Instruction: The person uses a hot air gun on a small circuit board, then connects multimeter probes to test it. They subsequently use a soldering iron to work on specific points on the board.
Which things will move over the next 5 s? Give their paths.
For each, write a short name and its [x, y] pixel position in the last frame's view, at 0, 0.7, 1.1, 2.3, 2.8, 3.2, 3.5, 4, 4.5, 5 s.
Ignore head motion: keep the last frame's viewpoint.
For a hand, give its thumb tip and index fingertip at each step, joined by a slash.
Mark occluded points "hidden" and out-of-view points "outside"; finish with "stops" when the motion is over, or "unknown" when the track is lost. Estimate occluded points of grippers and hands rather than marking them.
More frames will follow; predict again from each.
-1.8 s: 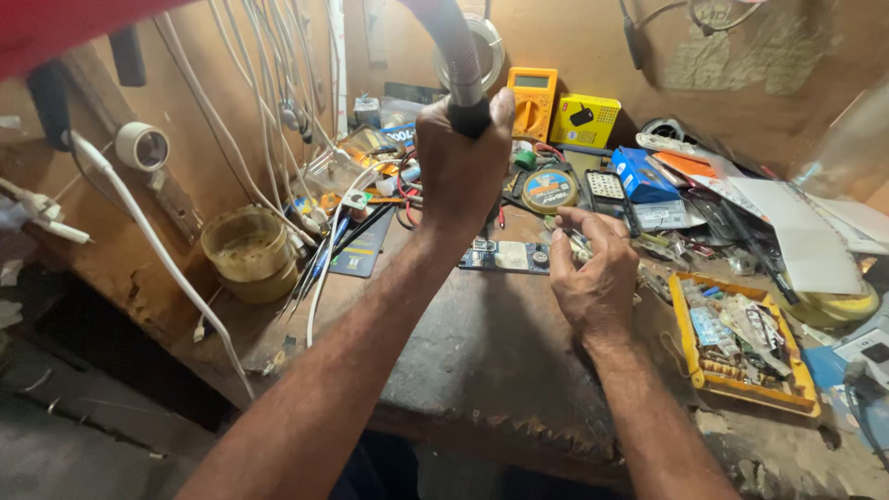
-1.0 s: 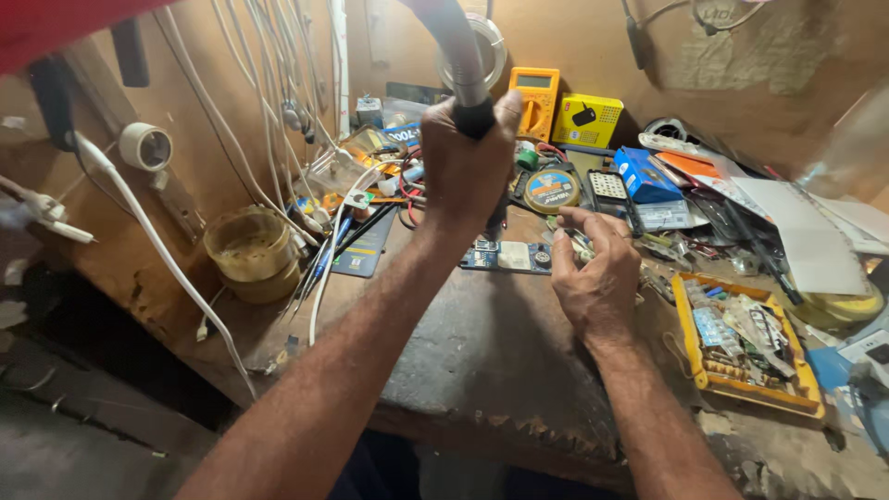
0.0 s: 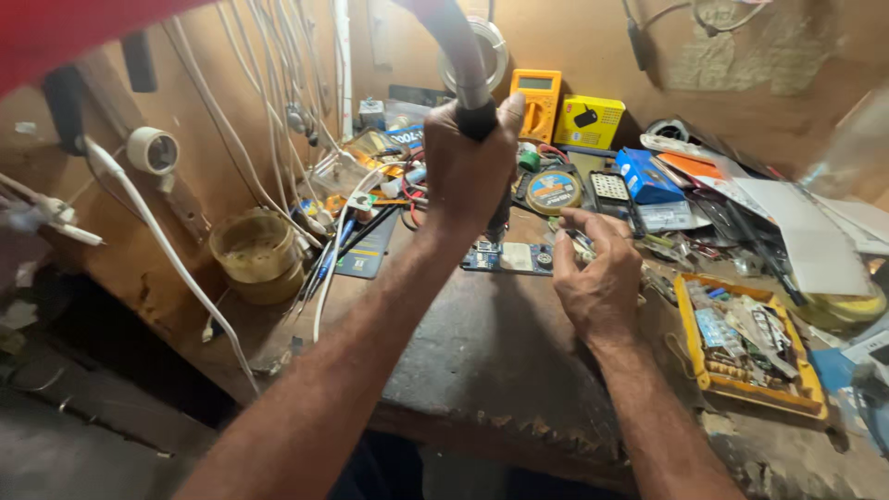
left hand: [520, 98]/[515, 136] [512, 98]/[507, 134] [508, 94]/[501, 124] [511, 89]/[514, 118] [521, 90]/[514, 128] [510, 95]/[508, 139] [508, 101]/[506, 147] [513, 92]/[510, 123] [516, 97]/[507, 132] [512, 90]/[515, 124]

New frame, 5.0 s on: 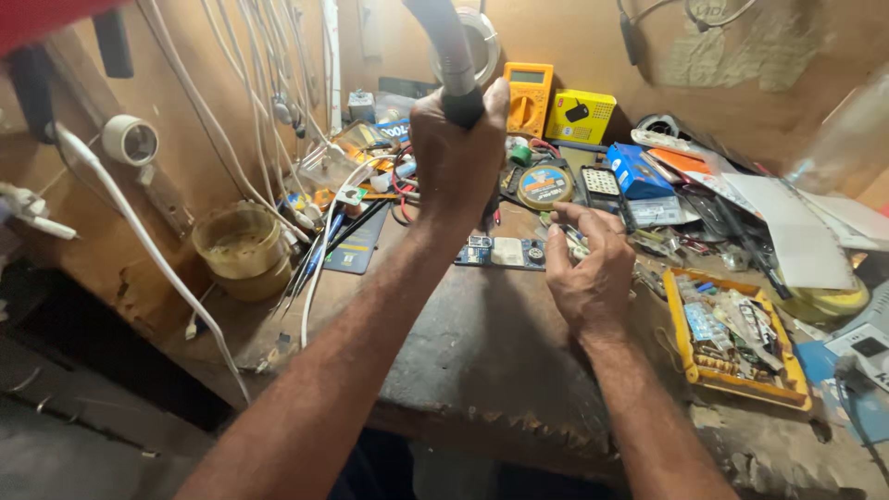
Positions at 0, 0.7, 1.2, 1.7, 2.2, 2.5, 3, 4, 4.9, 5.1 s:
left hand: [503, 83]/[507, 118] [501, 85]/[502, 120] [512, 87]/[507, 127] [514, 96]/[501, 138] [506, 91]/[507, 130] [513, 93]/[507, 133] [504, 89]/[501, 133] [494, 86]/[495, 125] [504, 87]/[503, 125] [494, 87]/[495, 126]

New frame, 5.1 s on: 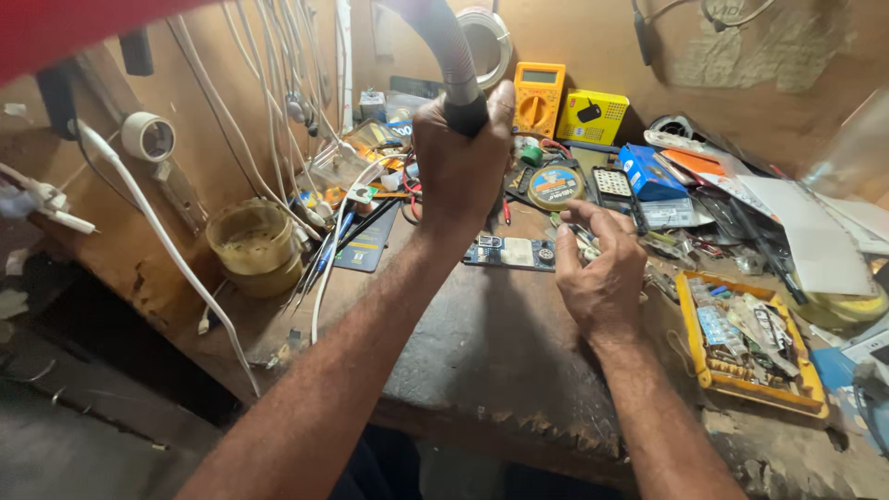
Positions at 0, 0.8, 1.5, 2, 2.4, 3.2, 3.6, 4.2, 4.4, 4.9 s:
black hot air gun with red hose: [467, 122] [472, 121] [472, 122] [480, 122] [479, 120] [476, 122] [474, 123] [479, 128] [490, 127] [495, 126]
left hand: [510, 89]/[509, 127] [515, 92]/[515, 131] [516, 88]/[512, 132] [527, 90]/[519, 137] [521, 88]/[519, 124] [519, 92]/[512, 127] [517, 93]/[509, 132] [524, 97]/[511, 138] [533, 94]/[521, 136] [539, 94]/[529, 138]

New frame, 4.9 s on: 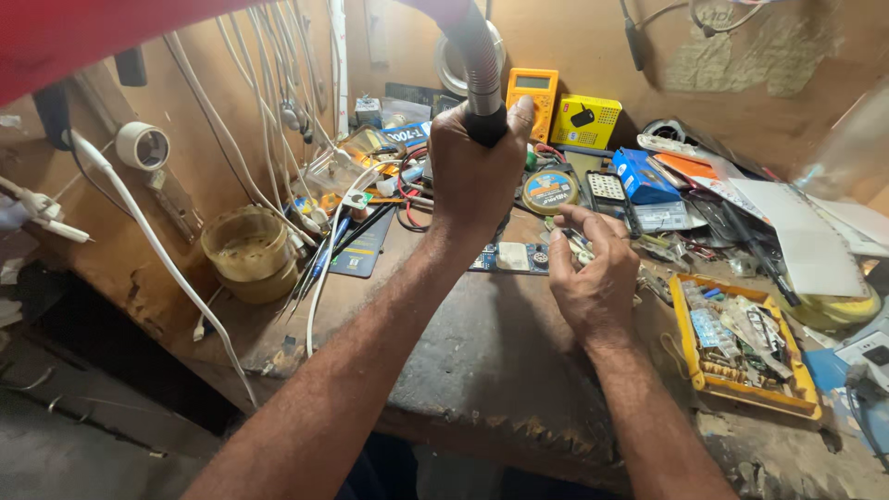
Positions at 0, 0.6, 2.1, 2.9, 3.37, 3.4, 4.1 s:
black hot air gun with red hose: [486, 133] [468, 130] [475, 131] stops
left hand: [529, 102]/[520, 145] [509, 99]/[502, 137] [521, 99]/[513, 138] [520, 101]/[514, 144] [519, 100]/[511, 143] [520, 102]/[511, 146] [517, 97]/[509, 139]

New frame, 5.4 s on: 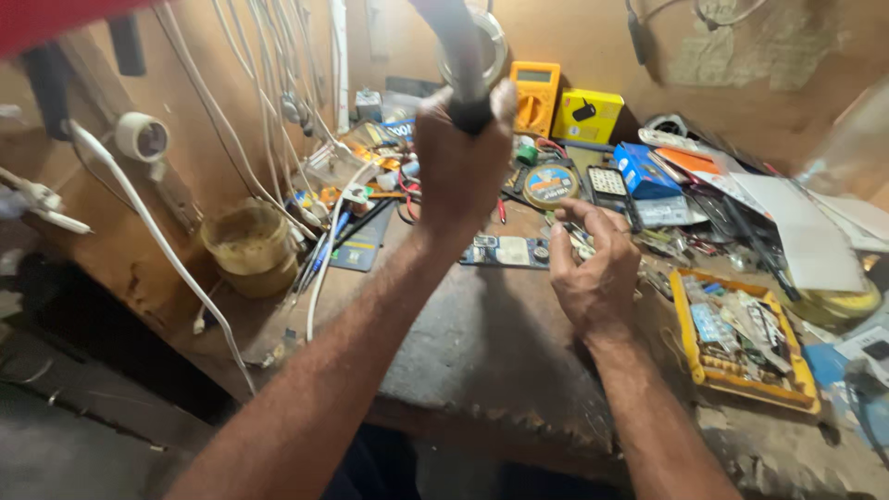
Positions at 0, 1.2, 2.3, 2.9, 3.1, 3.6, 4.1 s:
black hot air gun with red hose: [469, 122] [462, 122] [469, 122] [455, 193] [459, 252] [437, 343] [389, 302]
left hand: [510, 87]/[504, 123] [504, 87]/[504, 126] [513, 86]/[509, 132] [504, 137]/[489, 171] [514, 205]/[490, 226] [469, 353]/[428, 290] [214, 471]/[226, 392]
right hand: [560, 229]/[563, 206] [558, 231]/[562, 206] [560, 227]/[561, 203] [575, 232]/[578, 206] [566, 296]/[523, 292] [490, 319]/[448, 322] [375, 330]/[343, 327]

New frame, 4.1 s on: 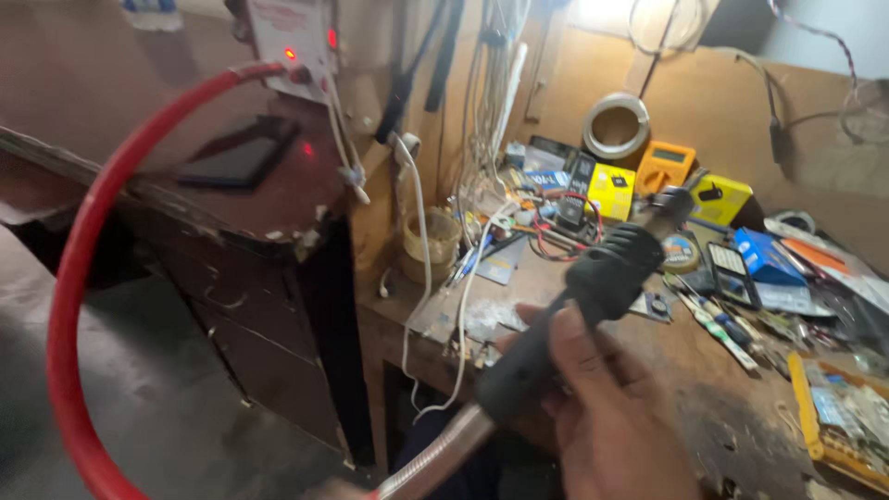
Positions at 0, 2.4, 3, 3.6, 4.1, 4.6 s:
black hot air gun with red hose: [581, 308] hidden hidden [236, 15] [246, 13] [260, 10]
right hand: [574, 323]/[530, 320] [666, 296]/[651, 282] [650, 272]/[637, 262] [643, 264]/[627, 257] [688, 270]/[665, 255] [770, 219]/[807, 190]

